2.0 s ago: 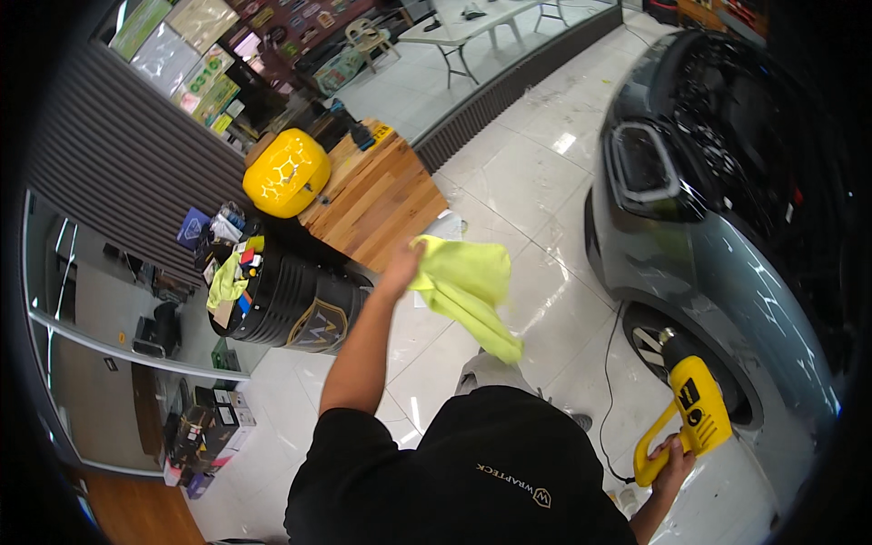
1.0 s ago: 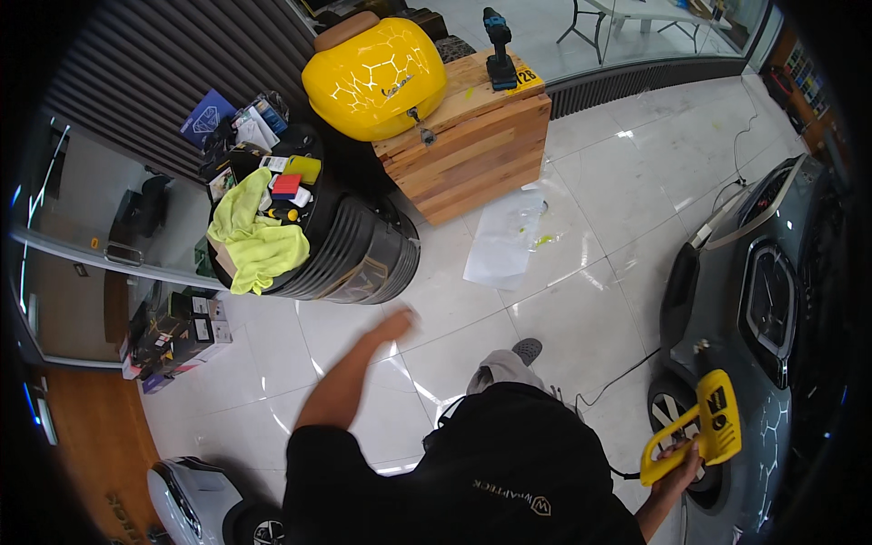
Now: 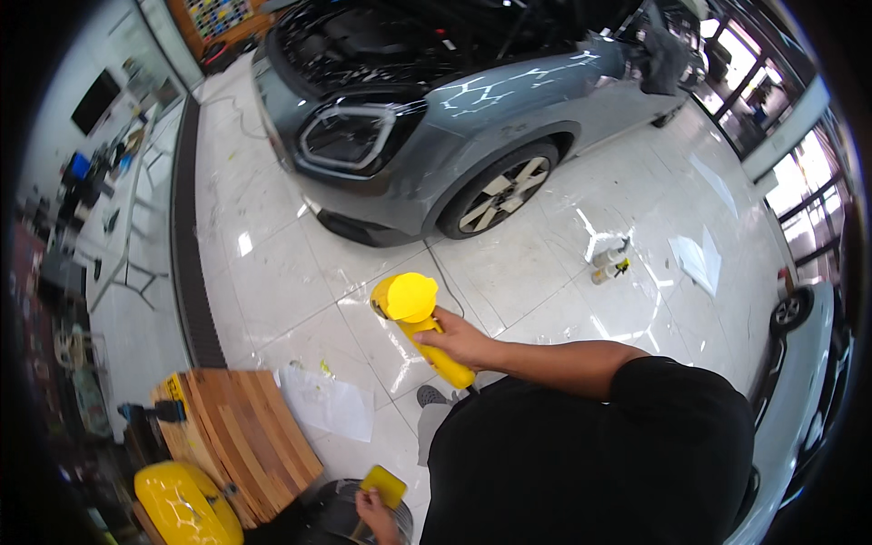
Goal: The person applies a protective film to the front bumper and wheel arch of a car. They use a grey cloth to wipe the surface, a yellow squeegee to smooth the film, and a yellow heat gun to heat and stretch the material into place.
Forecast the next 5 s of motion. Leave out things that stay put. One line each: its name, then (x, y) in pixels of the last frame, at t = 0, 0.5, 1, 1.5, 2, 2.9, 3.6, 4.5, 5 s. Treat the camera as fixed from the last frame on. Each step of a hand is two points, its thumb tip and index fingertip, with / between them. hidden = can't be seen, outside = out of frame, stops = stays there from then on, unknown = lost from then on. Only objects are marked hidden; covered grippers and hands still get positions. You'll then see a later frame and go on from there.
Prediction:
yellow heat gun: (416, 311) (446, 298) (544, 249) (591, 200) (574, 206) (541, 209) (539, 215) (529, 225) (542, 207)
yellow squeegee: (384, 485) (431, 410) (487, 305) (621, 308) (593, 241) (564, 146) (569, 150) (579, 152) (575, 144)
left hand: (379, 489)/(378, 487) (435, 322)/(443, 315) (533, 250)/(543, 266) (574, 215)/(579, 202) (565, 209)/(566, 202) (552, 226)/(544, 219) (556, 231)/(545, 229) (542, 239)/(535, 241) (558, 224)/(544, 221)
right hand: (417, 332)/(412, 323) (454, 322)/(452, 294) (526, 285)/(521, 275) (634, 290)/(635, 290) (610, 223)/(610, 224) (580, 151)/(581, 145) (574, 154)/(575, 150) (575, 154)/(579, 149) (577, 150)/(580, 144)

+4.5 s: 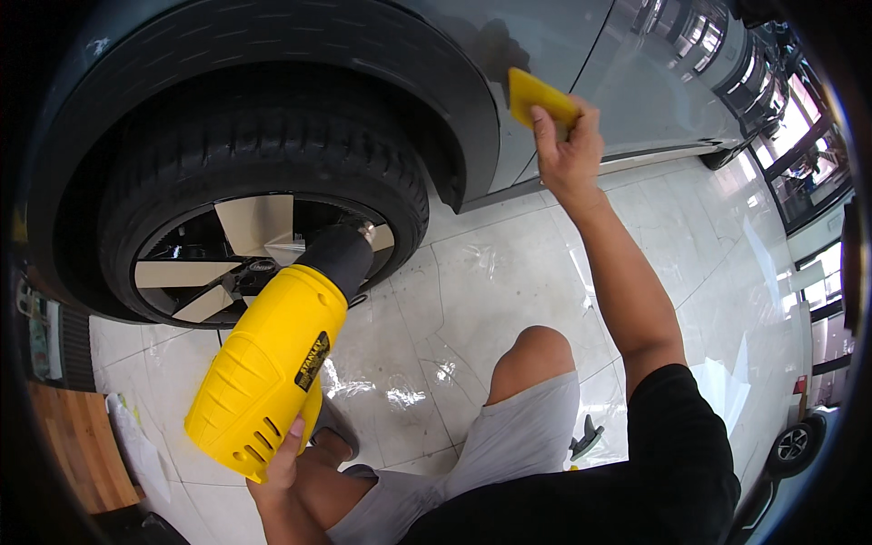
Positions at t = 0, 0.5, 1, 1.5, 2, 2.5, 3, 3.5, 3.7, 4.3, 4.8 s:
yellow heat gun: (275, 354) (246, 334) (231, 337) (274, 345) (300, 353) hidden hidden hidden hidden hidden hidden
yellow squeegee: (541, 101) (526, 67) outside (507, 68) (470, 27) (535, 103) (524, 113) (519, 79) (526, 125) (524, 120) (538, 131)
left hand: (293, 417)/(281, 408) (272, 435)/(256, 385) (262, 428)/(245, 380) (289, 409)/(273, 392) (312, 420)/(280, 391) unknown
right hand: (532, 110)/(549, 96) (525, 82)/(540, 57) outside (522, 86)/(517, 60) (492, 45)/(479, 17) (535, 120)/(539, 103) (524, 126)/(528, 109) (525, 93)/(526, 72) (527, 140)/(533, 129) (524, 133)/(532, 123) (537, 140)/(543, 129)

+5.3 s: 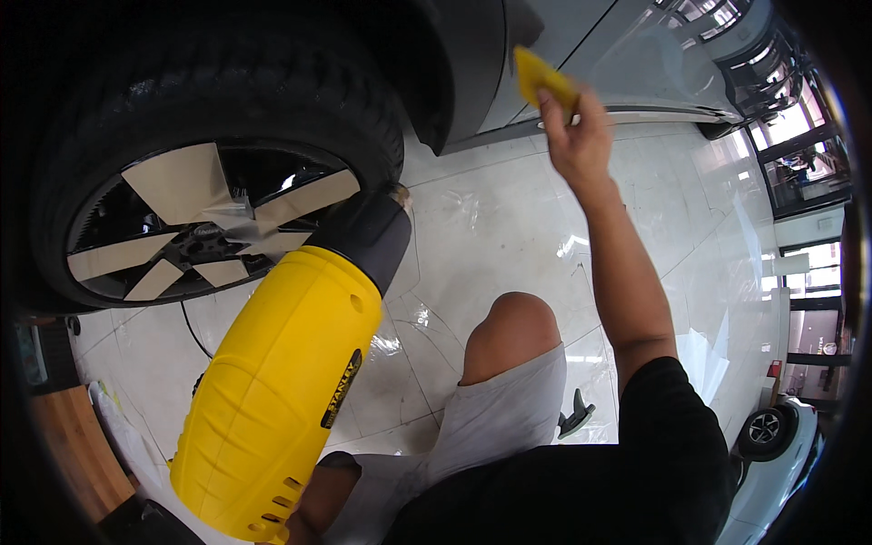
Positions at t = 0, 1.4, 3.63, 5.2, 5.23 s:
yellow squeegee: (544, 82) (502, 129) hidden hidden hidden
right hand: (545, 95)/(553, 81) (499, 137)/(511, 131) unknown

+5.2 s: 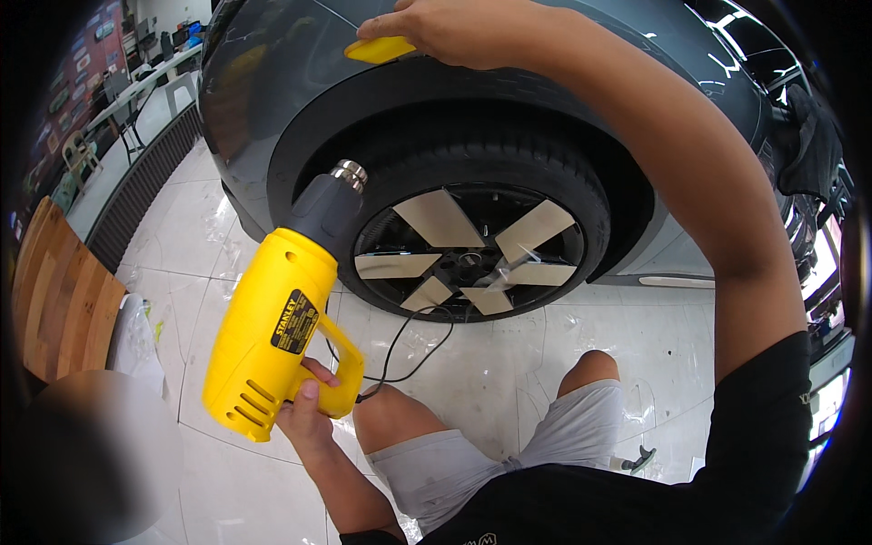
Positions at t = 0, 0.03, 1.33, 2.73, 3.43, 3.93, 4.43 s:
yellow heat gun: (279, 313) (278, 313) (304, 334) (374, 294) (432, 288) (501, 264) (531, 252)
yellow squeegee: (380, 49) (383, 48) (413, 46) (584, 67) (631, 96) (651, 116) (682, 147)
left hand: (313, 379)/(292, 348) (313, 380)/(292, 349) (332, 393)/(310, 368) (396, 355)/(376, 332) (452, 351)/(426, 323) (514, 326)/(491, 294) (542, 311)/(519, 277)
right hand: (419, 36)/(369, 33) (424, 35)/(375, 31) (462, 29)/(412, 16) (616, 78)/(595, 42) (657, 103)/(645, 73) (673, 126)/(667, 97) (688, 163)/(691, 143)

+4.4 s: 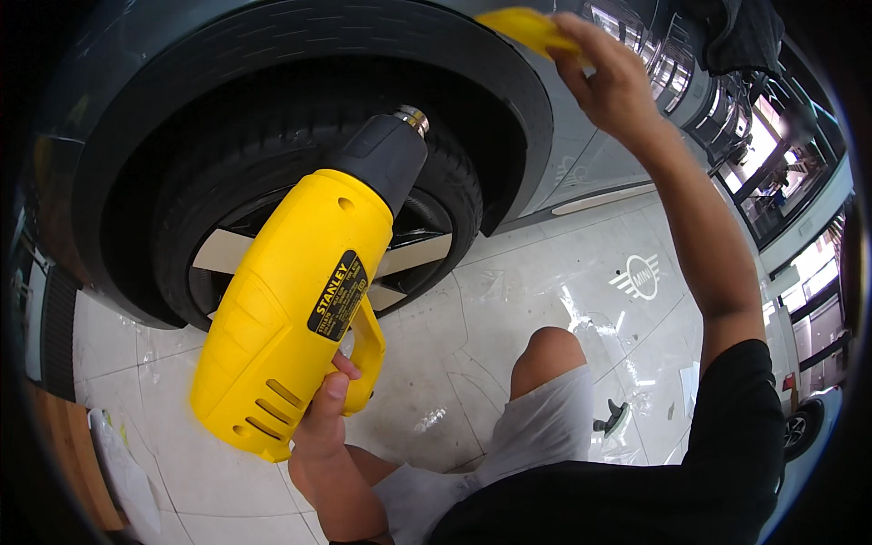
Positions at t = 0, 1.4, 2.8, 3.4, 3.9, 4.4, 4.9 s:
yellow heat gun: (302, 293) (322, 271) (256, 308) (210, 320) (269, 338) (105, 421) (337, 397)
yellow squeegee: (526, 30) (567, 94) (539, 38) (498, 34) (514, 25) (481, 17) (477, 0)
left hand: (336, 375)/(305, 328) (370, 365)/(332, 333) (315, 424)/(281, 367) (266, 426)/(237, 372) (291, 418)/(229, 377) (174, 478)/(171, 434) (309, 449)/(287, 402)
right hand: (548, 52)/(539, 17) (572, 107)/(579, 92) (549, 58)/(557, 35) (523, 52)/(521, 26) (532, 40)/(539, 16) (512, 33)/(510, 6) (500, 17)/outside

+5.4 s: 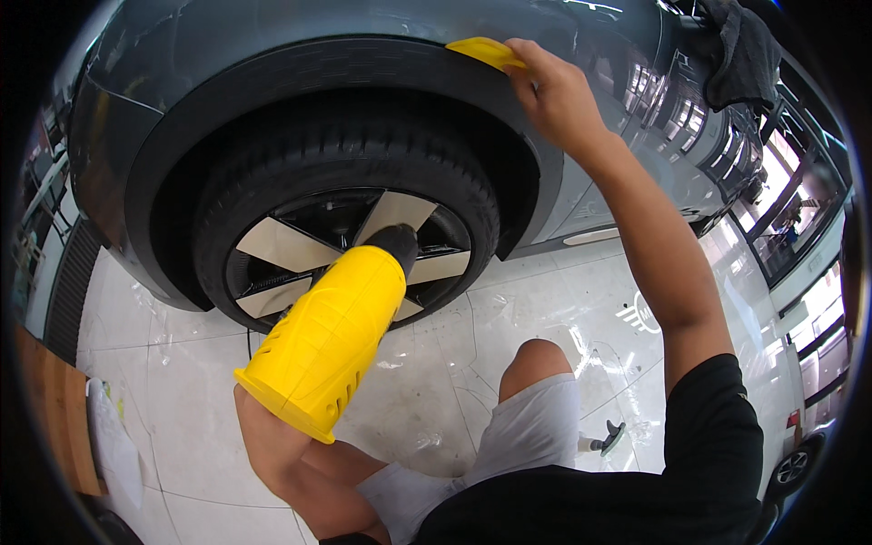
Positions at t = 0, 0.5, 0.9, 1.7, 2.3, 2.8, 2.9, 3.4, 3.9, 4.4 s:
yellow heat gun: (327, 334) (333, 293) (435, 298) (392, 301) (414, 287) (446, 319) (436, 325) (390, 327) (239, 320) (365, 269)
yellow squeegee: (486, 53) (578, 51) (572, 85) (544, 94) (593, 95) (544, 82) (543, 84) (499, 42) (476, 45) (528, 23)
left hand: (322, 384)/(288, 342) (348, 367)/(307, 316) (412, 343)/(399, 305) (384, 355)/(362, 324) (431, 334)/(416, 299) (440, 362)/(419, 331) (429, 367)/(410, 339) (388, 371)/(368, 339) (282, 392)/(260, 356) (352, 337)/(330, 314)
right hand: (512, 65)/(511, 41) (586, 65)/(594, 50) (583, 98)/(591, 83) (563, 111)/(558, 87) (599, 112)/(608, 94) (557, 97)/(558, 74) (555, 100)/(555, 77) (523, 60)/(520, 34) (506, 54)/(503, 33) (548, 39)/(547, 14)

